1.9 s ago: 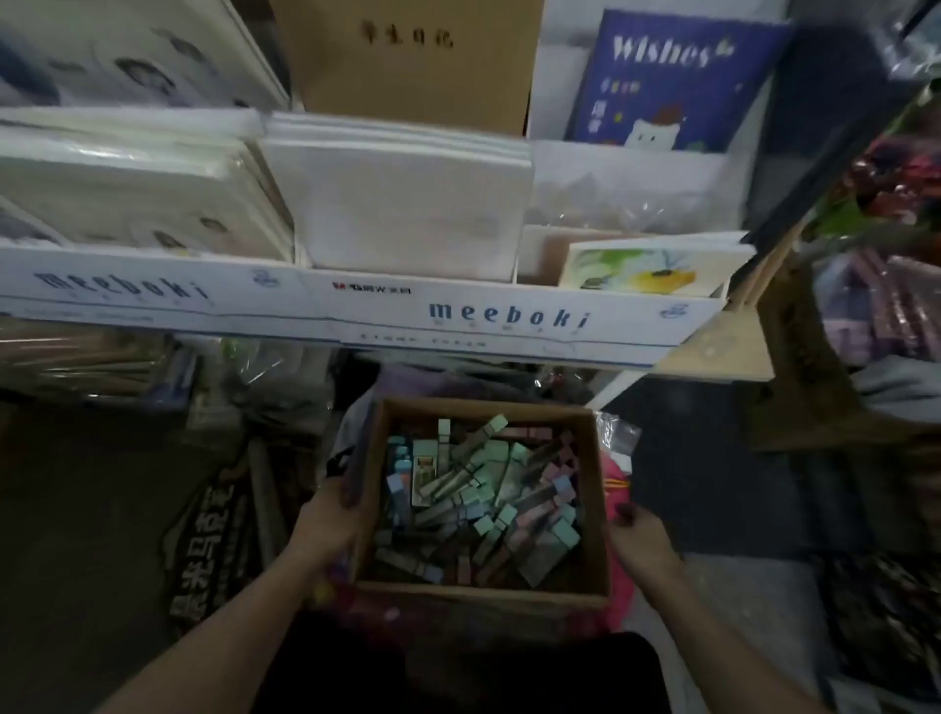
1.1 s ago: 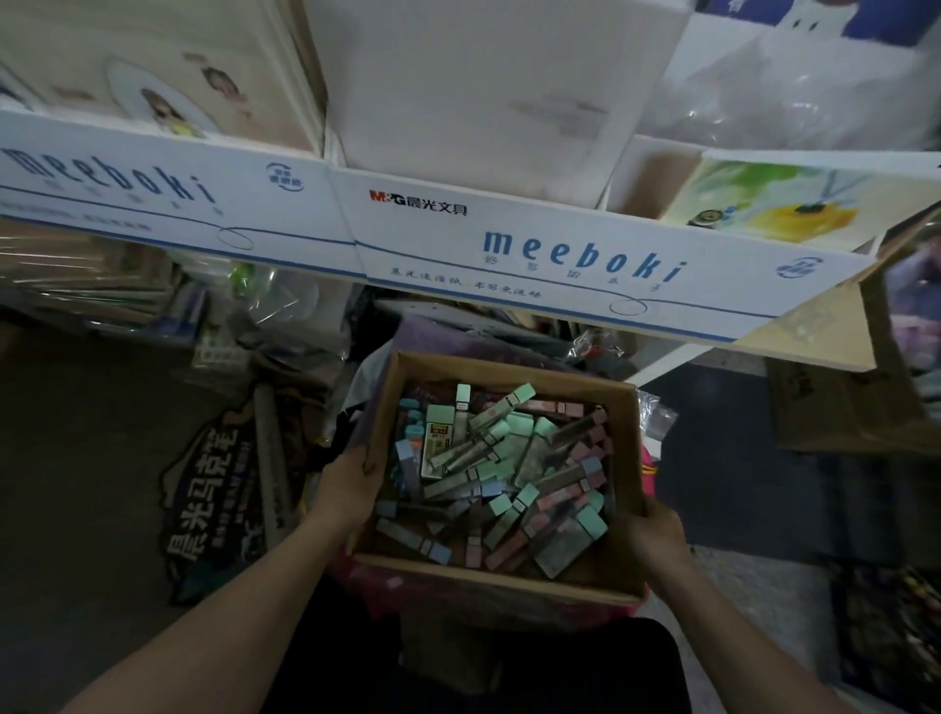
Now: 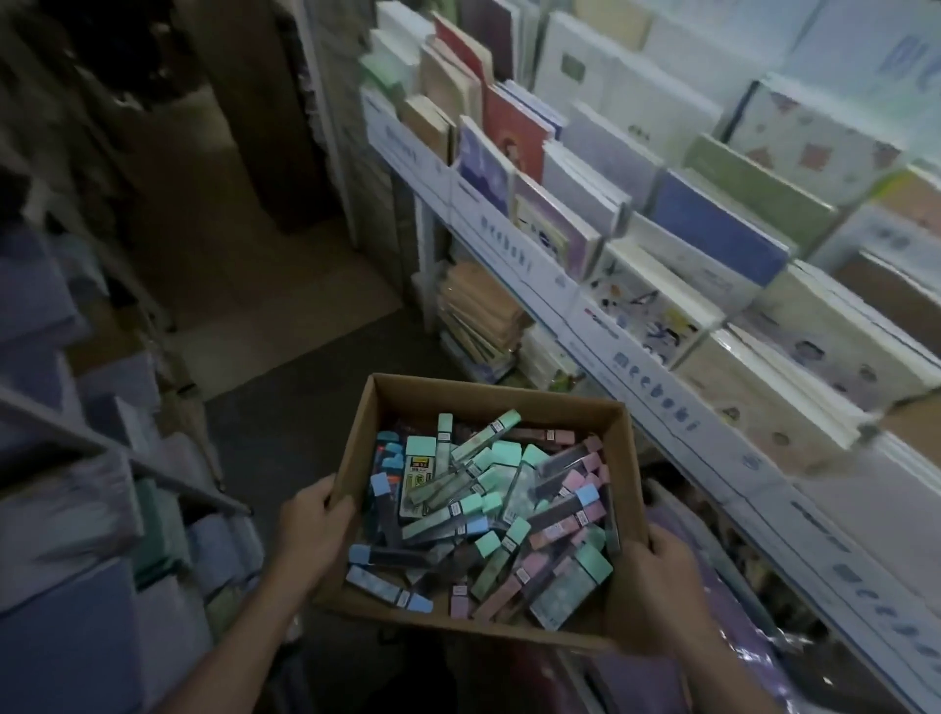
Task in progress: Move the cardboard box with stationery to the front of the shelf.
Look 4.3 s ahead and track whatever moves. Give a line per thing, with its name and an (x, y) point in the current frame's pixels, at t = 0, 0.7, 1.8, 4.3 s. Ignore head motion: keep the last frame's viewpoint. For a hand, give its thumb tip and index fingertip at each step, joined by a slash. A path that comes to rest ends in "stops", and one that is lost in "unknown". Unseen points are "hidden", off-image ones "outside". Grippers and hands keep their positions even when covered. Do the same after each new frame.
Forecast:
open cardboard box of stationery: (485, 508) (300, 310) (170, 66) outside
left hand: (346, 500)/(361, 505) (161, 343)/(170, 354) (69, 64)/(78, 55) outside
right hand: (626, 551)/(615, 559) (408, 285)/(400, 287) (257, 54)/(250, 57) outside

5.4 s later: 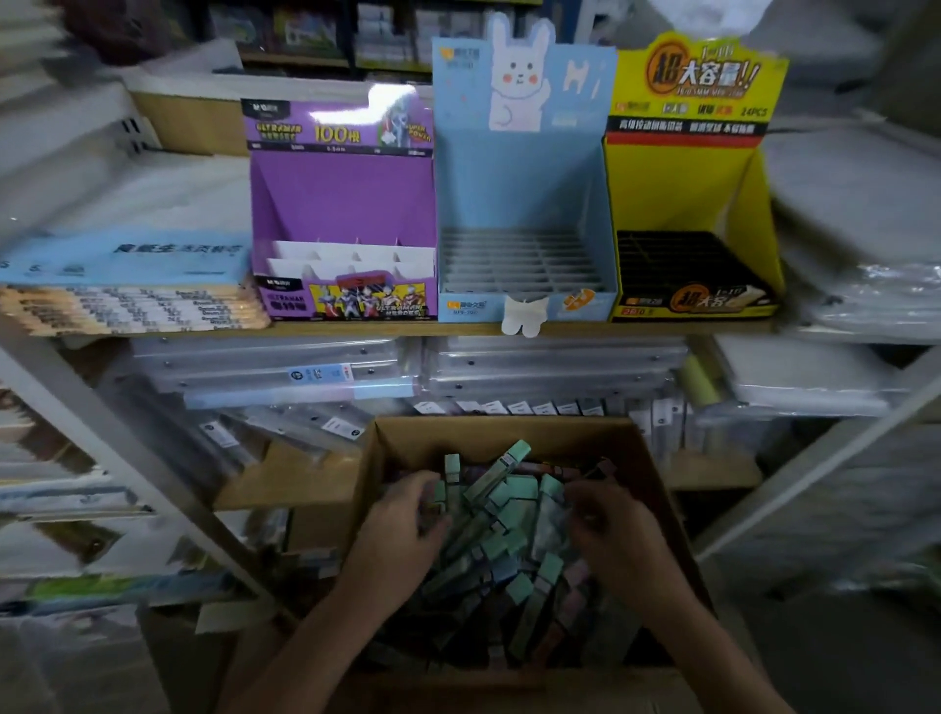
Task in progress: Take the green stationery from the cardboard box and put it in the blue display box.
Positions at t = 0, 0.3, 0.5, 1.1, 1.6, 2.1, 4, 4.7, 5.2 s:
left hand: (451, 510)/(448, 479) (486, 539)/(472, 498) (494, 556)/(473, 509) (496, 553)/(485, 524) (493, 546)/(476, 514) (495, 543)/(480, 508) unknown
right hand: (568, 520)/(560, 496) (504, 554)/(519, 499) (503, 561)/(508, 502) (500, 547)/(496, 531) (491, 542)/(486, 512) (486, 539)/(478, 510) unknown

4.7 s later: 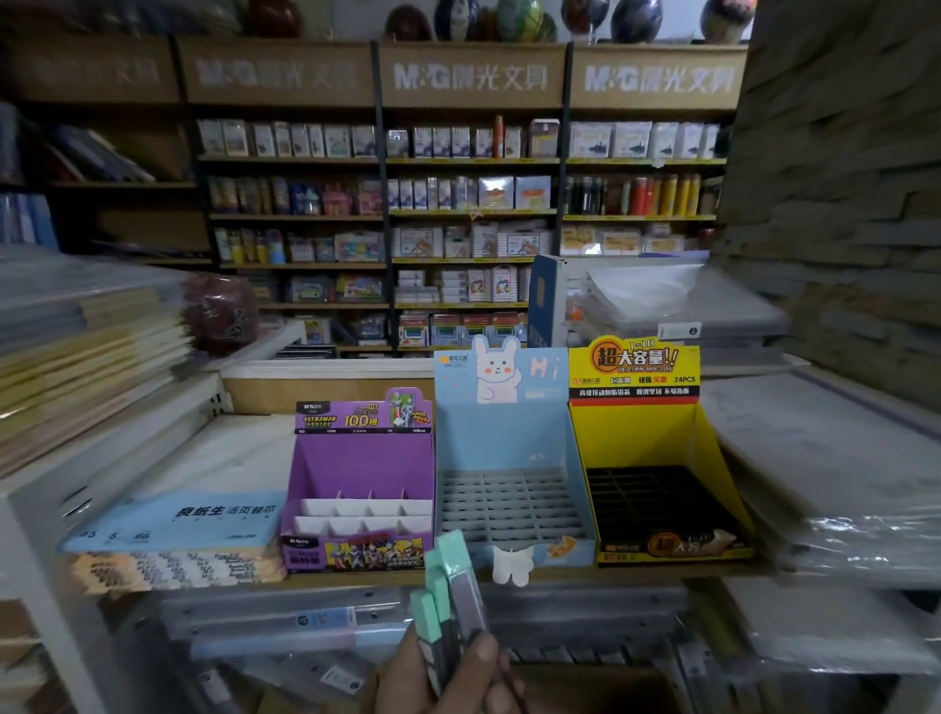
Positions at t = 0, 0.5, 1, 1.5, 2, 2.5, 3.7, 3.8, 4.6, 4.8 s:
mint green pencil lead case: hidden (494, 559) (489, 560) (501, 438) (473, 431) (456, 442) stops
mint green pencil lead case: hidden (470, 603) (453, 604) (431, 592) (420, 584) (427, 579) (451, 559) (452, 556) (498, 460) (505, 440)
mint green pencil lead case: hidden (454, 547) (437, 544) (414, 533) (403, 527) (412, 522) (434, 499) (433, 497) (417, 513) (414, 512)
mint green pencil lead case: hidden hidden (430, 558) (406, 549) (396, 542) (403, 538) (424, 508) (424, 506) (404, 501) (400, 498)
mint green pencil lead case: hidden (436, 594) (416, 590) (393, 573) (384, 567) (391, 562) (413, 525) (413, 524) (394, 520) (391, 517)

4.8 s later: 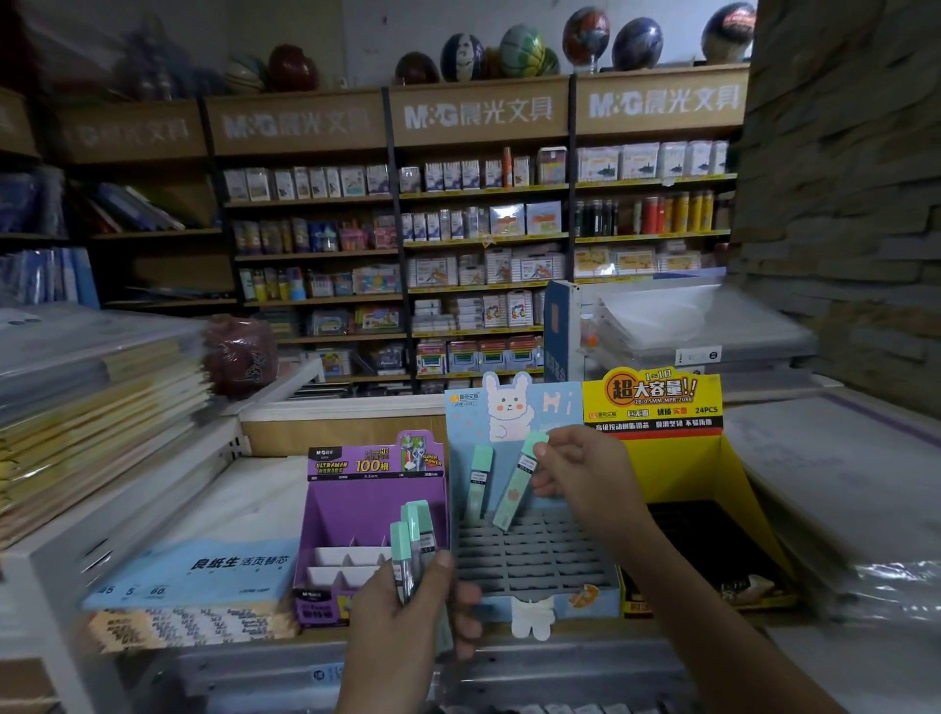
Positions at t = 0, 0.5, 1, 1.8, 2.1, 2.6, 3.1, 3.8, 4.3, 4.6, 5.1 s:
mint green pencil lead case: (519, 481) (500, 472) (489, 476) (484, 465) stops
mint green pencil lead case: (426, 562) (430, 561) (423, 553) (363, 546) (353, 562) (469, 523) (532, 464) (491, 468) (469, 475) stops
mint green pencil lead case: (412, 548) (412, 545) (405, 541) (393, 529) (397, 535) (423, 528) (425, 536) (417, 516) (420, 513) (422, 515) (457, 534)
mint green pencil lead case: (403, 568) (402, 567) (395, 561) (378, 550) (380, 555) (414, 552) (412, 560) (397, 545) (402, 555) (402, 557) (417, 552)
left hand: (444, 555)/(450, 566) (447, 555)/(442, 557) (438, 547)/(441, 556) (424, 540)/(427, 547) (429, 548)/(432, 554) (464, 537)/(473, 538) (457, 537)/(456, 583) (426, 526)/(443, 543) (433, 525)/(442, 542) (435, 530)/(443, 542) (447, 527)/(463, 526)
right hand: (541, 450)/(541, 449) (515, 447)/(515, 440) (503, 448)/(499, 445) (493, 470)/(493, 478) (460, 485)/(454, 517) (480, 497)/(483, 506) (511, 456)/(512, 453) (481, 465)/(486, 462) (462, 481)/(472, 478) (479, 475)/(483, 477) (462, 495)/(464, 502)

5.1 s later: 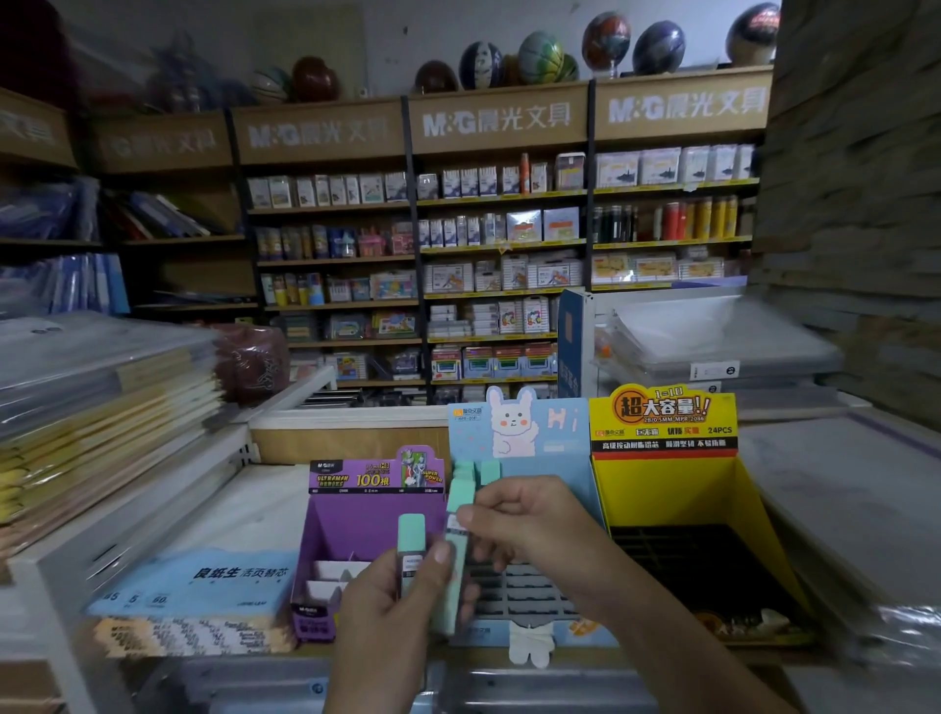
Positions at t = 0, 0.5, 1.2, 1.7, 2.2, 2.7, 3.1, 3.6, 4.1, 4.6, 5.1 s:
mint green pencil lead case: (453, 556) (502, 486) (489, 504) stops
mint green pencil lead case: (412, 574) (398, 573) (399, 584) (409, 580) (441, 546) (468, 510) (474, 507) (478, 514) (469, 507) (464, 497) (464, 497)
left hand: (443, 548)/(459, 548) (421, 536)/(443, 545) (400, 547)/(421, 556) (410, 543)/(436, 549) (445, 513)/(467, 513) (470, 493)/(470, 489) (480, 495)/(480, 482) (475, 495)/(476, 482) (481, 500)/(469, 491) (494, 527)/(486, 526) outside
right hand: (458, 517)/(461, 523) (512, 467)/(511, 469) (491, 486)/(499, 484) (490, 496)/(502, 494) (567, 511)/(565, 508) (662, 555)/(658, 564) (670, 564)/(674, 587) (670, 564)/(678, 589) (673, 563)/(685, 587) (669, 547)/(668, 559) outside

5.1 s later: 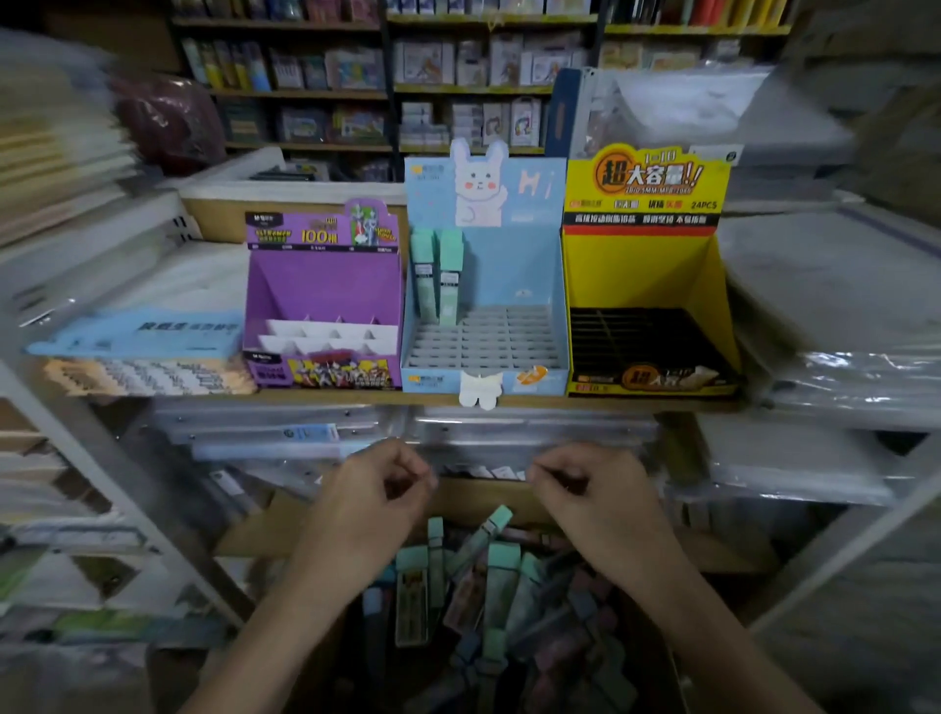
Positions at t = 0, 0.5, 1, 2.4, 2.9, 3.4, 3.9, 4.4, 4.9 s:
bunch of mint green lead cases: (493, 567) (493, 567) (492, 584) (467, 553) (466, 554) (455, 562) (426, 571) (435, 561) (449, 541)
left hand: (431, 478)/(426, 483) (472, 643)/(466, 610) (498, 669)/(488, 635) (449, 543)/(438, 533) (458, 546)/(457, 531) (463, 535)/(463, 530) (444, 540)/(446, 543) (449, 531)/(457, 534) (461, 519)/(471, 523)
right hand: (534, 467)/(539, 492) (551, 611)/(546, 604) (545, 635)/(536, 594) (467, 552)/(479, 534) (454, 549)/(469, 537) (465, 560)/(456, 543) (432, 561)/(432, 548) (450, 551)/(446, 538) (462, 530)/(464, 521)

